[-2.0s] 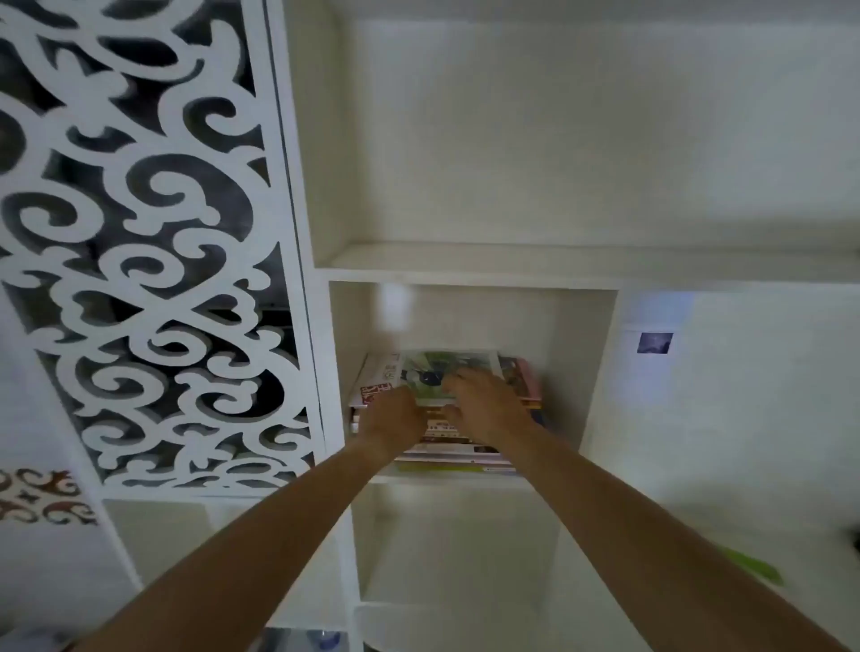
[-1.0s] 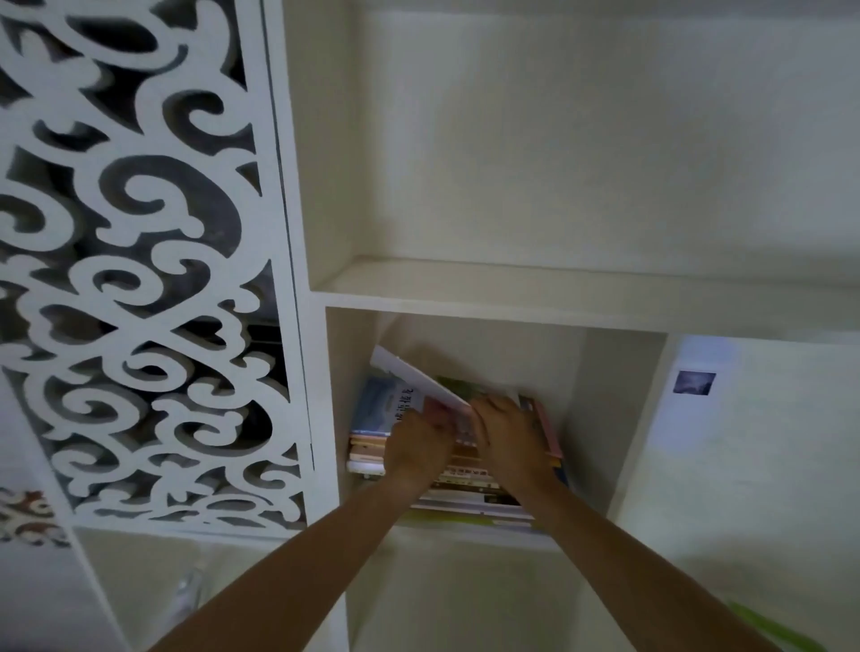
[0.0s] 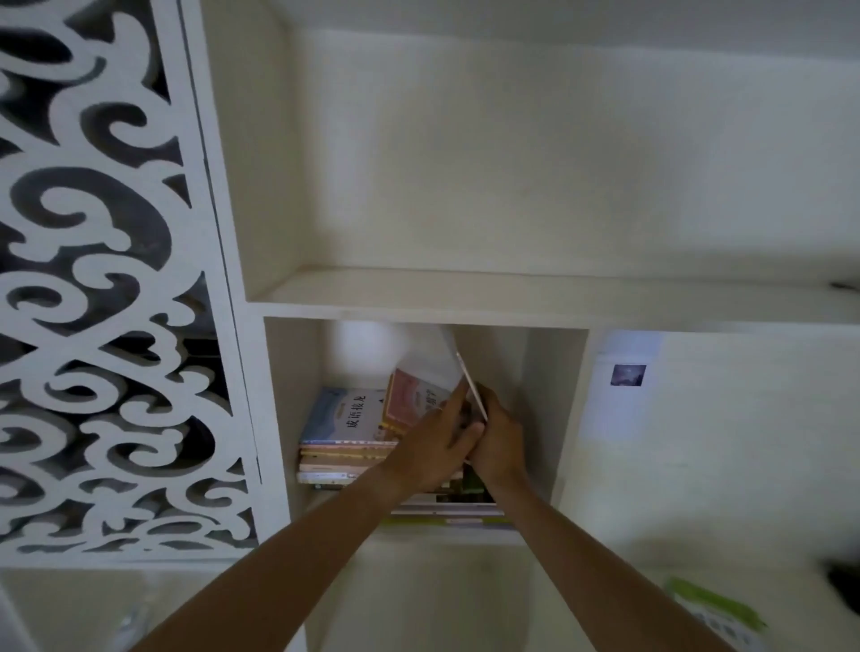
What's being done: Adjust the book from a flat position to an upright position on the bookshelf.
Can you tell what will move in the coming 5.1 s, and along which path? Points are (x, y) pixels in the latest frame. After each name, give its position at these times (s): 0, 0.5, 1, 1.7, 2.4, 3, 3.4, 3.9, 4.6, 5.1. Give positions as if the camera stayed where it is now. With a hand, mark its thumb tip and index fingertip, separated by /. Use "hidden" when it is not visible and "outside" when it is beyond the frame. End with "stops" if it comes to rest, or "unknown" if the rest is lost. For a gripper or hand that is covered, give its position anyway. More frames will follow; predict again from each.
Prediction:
white magazine with green picture: (464, 370) (525, 382) (548, 398) (552, 386) stops
small pink and yellow books: (414, 402) (414, 402) (446, 418) (461, 421) (533, 398) (514, 404) (514, 404) (514, 404) (497, 384) (540, 374)
small blue-covered book bundle: (347, 421) (347, 421) (347, 421) (347, 421) (347, 421) (377, 413) (379, 421) (390, 417) (394, 410) (498, 391)
left hand: (484, 419)/(477, 371) (510, 434)/(531, 423) (465, 467)/(479, 441) (437, 441)/(428, 420) (484, 534)/(480, 478) (379, 429)/(364, 430) (352, 437)/(341, 427) (387, 453)/(364, 415) (376, 402)/(349, 403) (510, 402)/(495, 384)
right hand: (474, 403)/(454, 399) (514, 427)/(542, 385) (518, 472)/(517, 461) (466, 469)/(473, 437) (522, 457)/(526, 446) (411, 435)/(419, 431) (400, 452)/(416, 420) (406, 454)/(430, 427) (458, 400)/(456, 393) (518, 383)/(506, 373)

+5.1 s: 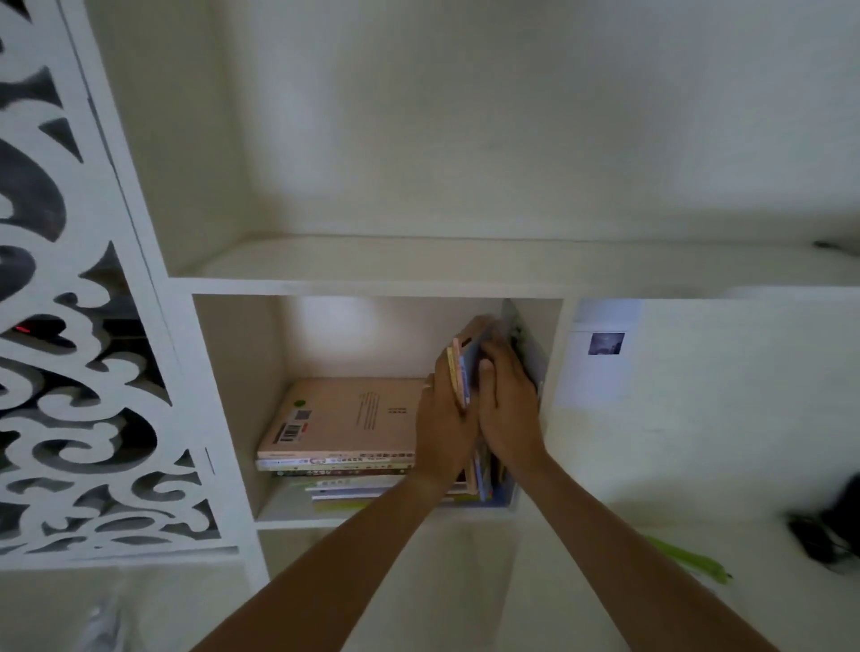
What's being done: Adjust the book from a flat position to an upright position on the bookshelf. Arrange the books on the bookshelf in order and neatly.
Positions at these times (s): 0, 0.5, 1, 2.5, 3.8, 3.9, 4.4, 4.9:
small pink and yellow books: (509, 350) (516, 346) (512, 344) (497, 372) (501, 365) (501, 370) (493, 379) (490, 380)
small blue-covered book bundle: (464, 370) (495, 336) (490, 339) (461, 331) (469, 331) (463, 331) (446, 336) (432, 336)
peach-covered book bundle: (349, 422) (349, 422) (349, 422) (358, 421) (300, 363) (276, 369) stops
left hand: (480, 378)/(466, 360) (482, 409)/(498, 388) (489, 425)/(486, 417) (358, 430)/(319, 449) (319, 409)/(299, 393) (302, 411)/(277, 391) (309, 411)/(282, 366) (284, 414)/(288, 370)
right hand: (489, 358)/(477, 347) (466, 394)/(470, 377) (487, 401)/(487, 381) (450, 386)/(451, 365) (462, 400)/(455, 379) (457, 406)/(450, 383) (446, 414)/(431, 388) (437, 400)/(422, 385)

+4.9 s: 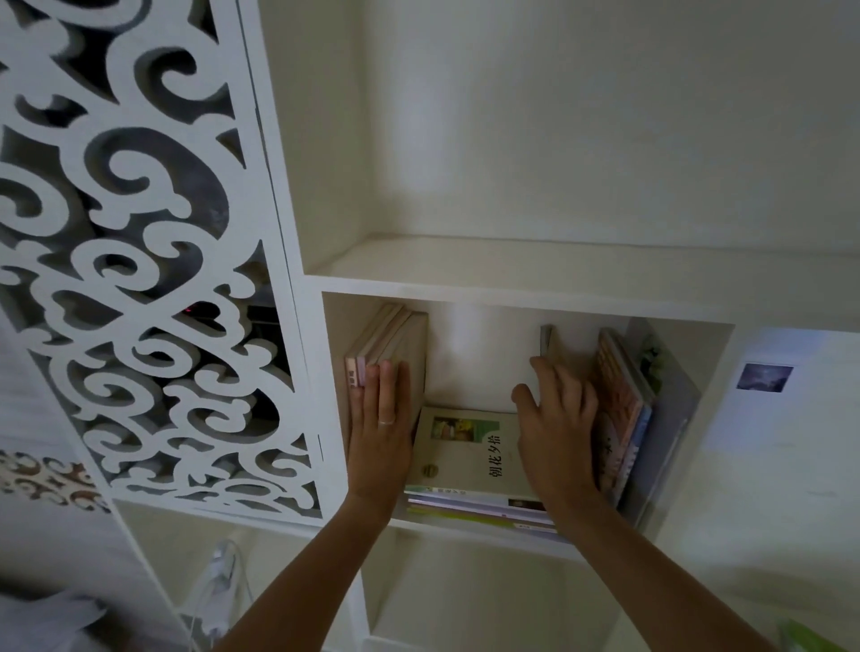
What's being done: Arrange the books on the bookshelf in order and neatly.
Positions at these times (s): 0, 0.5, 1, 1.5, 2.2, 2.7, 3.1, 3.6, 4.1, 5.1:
small pink and yellow books: (622, 410) (631, 396) (633, 375) (633, 379) stops
small blue-covered book bundle: (555, 352) (581, 349) (586, 346) (603, 385) (593, 365) (594, 368) (591, 367) (590, 366) (587, 364) (593, 369)
peach-covered book bundle: (388, 363) (381, 400) stops
green-and-white book and magazine bundle: (473, 460) (485, 455) (485, 450) (492, 450) (487, 456) (486, 457) (486, 461) (482, 463) (486, 462) (493, 460)
left hand: (389, 412)/(396, 369) (509, 540)/(518, 463) (511, 518)/(520, 460) (499, 473)/(514, 469) (456, 512)/(484, 472) (490, 509)/(492, 447) (483, 538)/(481, 465) (465, 507)/(435, 487) (457, 470)/(446, 483) (504, 517)/(507, 462)
right hand: (548, 420)/(530, 401) (560, 411)/(560, 385) (582, 414)/(575, 388) (584, 438)/(587, 433) (592, 439)/(594, 396) (599, 436)/(588, 413) (592, 437)/(584, 417) (589, 447)/(582, 419) (584, 443)/(580, 418) (589, 438)/(586, 415)

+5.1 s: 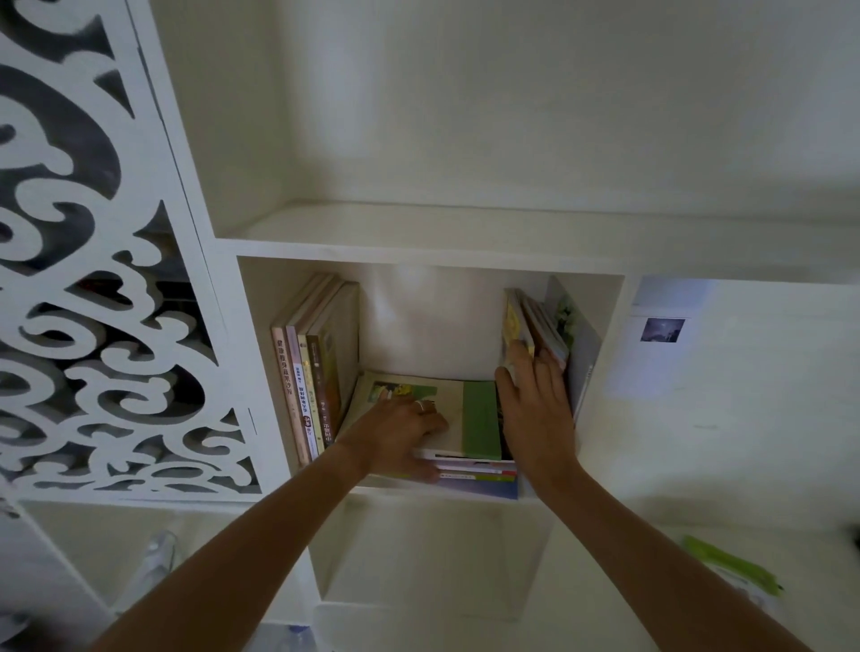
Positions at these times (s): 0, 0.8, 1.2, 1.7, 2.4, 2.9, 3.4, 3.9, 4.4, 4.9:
small pink and yellow books: (547, 336) (551, 332) (550, 329) (540, 324) (540, 328) (549, 331) (548, 330) (547, 324) (544, 322) (550, 318)
green-and-white book and magazine bundle: (430, 421) (421, 416) (417, 405) (387, 359) (386, 350) (367, 355) stops
thin purple magazine: (484, 488) (484, 488) (484, 488) (484, 488) (484, 488) (462, 449) (460, 447) (453, 448) (453, 433) (464, 428)
left hand: (440, 471)/(443, 422) (448, 459)/(455, 407) (447, 423)/(442, 380) (385, 359)/(353, 345) (394, 378)/(340, 348) (423, 448)/(437, 417) (421, 510)/(450, 439) (424, 496)/(443, 446) (422, 481)/(423, 473) (462, 454)/(463, 443)
right hand: (516, 393)/(512, 372) (521, 387)/(515, 351) (521, 379)/(523, 342) (515, 386)/(511, 343) (525, 375)/(529, 340) (519, 389)/(513, 362) (522, 390)/(515, 366) (532, 375)/(524, 355) (528, 378)/(517, 349) (522, 376)/(531, 315)

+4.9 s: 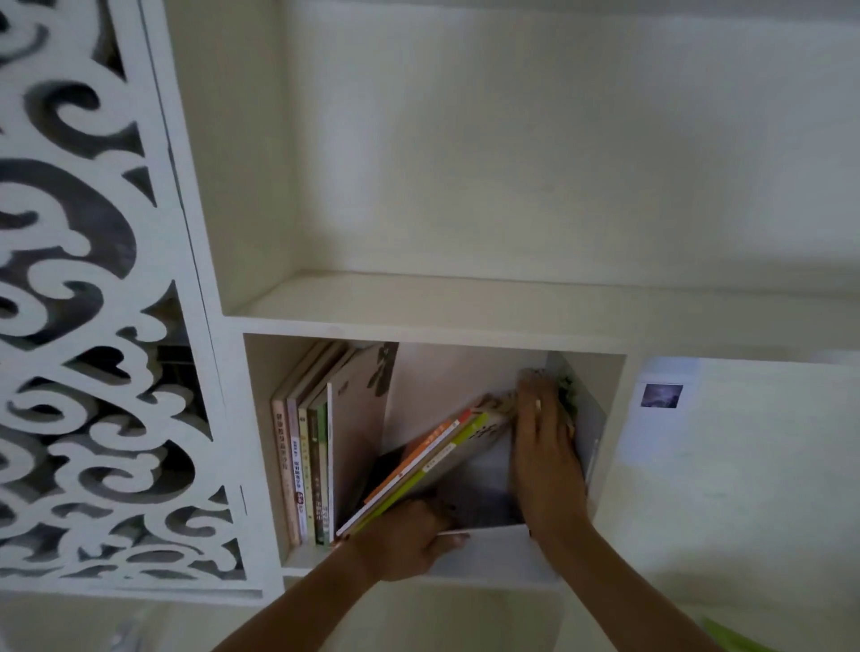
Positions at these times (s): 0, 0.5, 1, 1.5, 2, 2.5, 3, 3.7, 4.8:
small pink and yellow books: (551, 387) (553, 396) (555, 403) (550, 397) (545, 386) (540, 384) (528, 394) (449, 415) (383, 428)
small blue-covered book bundle: (531, 403) (532, 403) (529, 415) (529, 425) (522, 411) (524, 407) (512, 422) (431, 420) (366, 429)
green-and-white book and magazine bundle: (410, 454) (410, 454) (408, 458) (422, 460) (366, 412) (359, 410) (352, 412) (349, 409) (337, 400)
thin purple magazine: (473, 518) (481, 513) (440, 557) stops
left hand: (465, 533)/(465, 519) (457, 502)/(443, 504) (476, 521)/(470, 469) (438, 469)/(430, 435) (372, 449)/(342, 410) (374, 456)/(374, 417) (376, 469)/(371, 420) (375, 464)/(383, 433) (370, 464)/(364, 422)
right hand: (525, 447)/(532, 385) (525, 437)/(523, 394) (487, 455)/(504, 424) (525, 452)/(519, 426) (536, 446)/(525, 426) (538, 441)/(539, 396) (530, 468)/(549, 433) (433, 429)/(452, 446) (352, 534)/(395, 425)

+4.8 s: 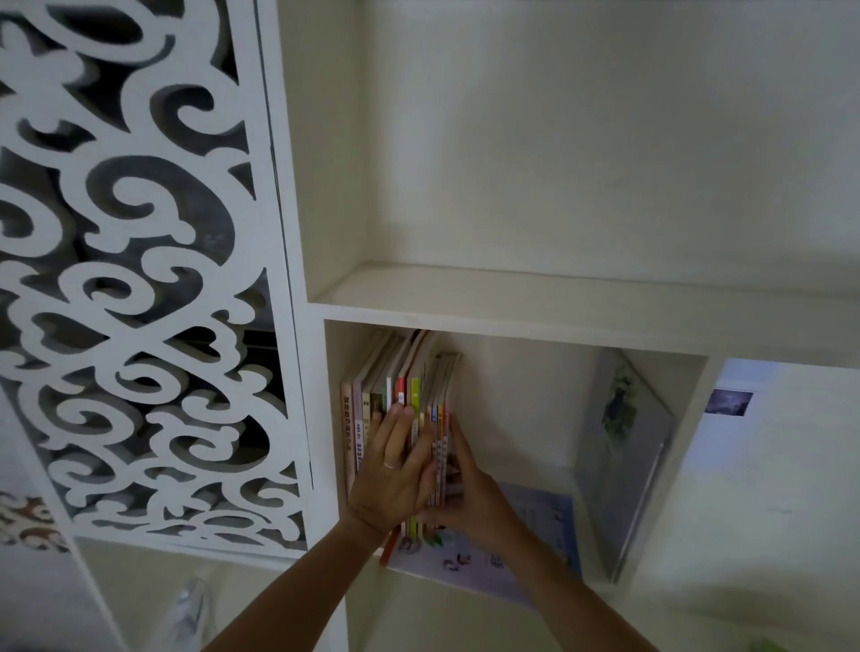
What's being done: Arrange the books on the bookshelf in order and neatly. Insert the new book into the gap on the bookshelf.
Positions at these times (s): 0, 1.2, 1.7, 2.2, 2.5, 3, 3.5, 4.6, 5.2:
white magazine with green picture: (622, 454) (499, 454) (463, 429) (453, 409) (447, 403) (452, 405) (453, 405) (446, 407) (443, 411)
small pink and yellow books: (442, 417) (446, 388) (442, 403) (435, 413) (429, 413) (429, 412) (431, 413) hidden (434, 422)
small blue-covered book bundle: (426, 417) (431, 395) (429, 406) (422, 416) (421, 416) (420, 416) (423, 416) (424, 421) (423, 427)
green-and-white book and magazine bundle: (399, 387) (400, 402) (401, 399) (400, 401) (399, 400) (400, 400) (402, 398) (401, 409) (402, 405)
thin purple magazine: (490, 540) (490, 540) (490, 540) (490, 540) (487, 547) (499, 546) (502, 543) (481, 436) (467, 414)
left hand: (430, 451)/(425, 410) (450, 471)/(454, 428) (450, 468)/(456, 441) (440, 481)/(471, 446) (433, 490)/(455, 453) (438, 487)/(454, 446) (443, 491)/(456, 443) (469, 488)/(472, 442) (469, 502)/(472, 457)
right hand: (412, 516)/(453, 415) (539, 485)/(534, 504) (455, 449)/(449, 430) (436, 486)/(432, 445) (490, 521)/(478, 533) (470, 564)/(465, 609) (478, 584)/(476, 599) (481, 467)/(486, 473) (448, 512)/(470, 444)

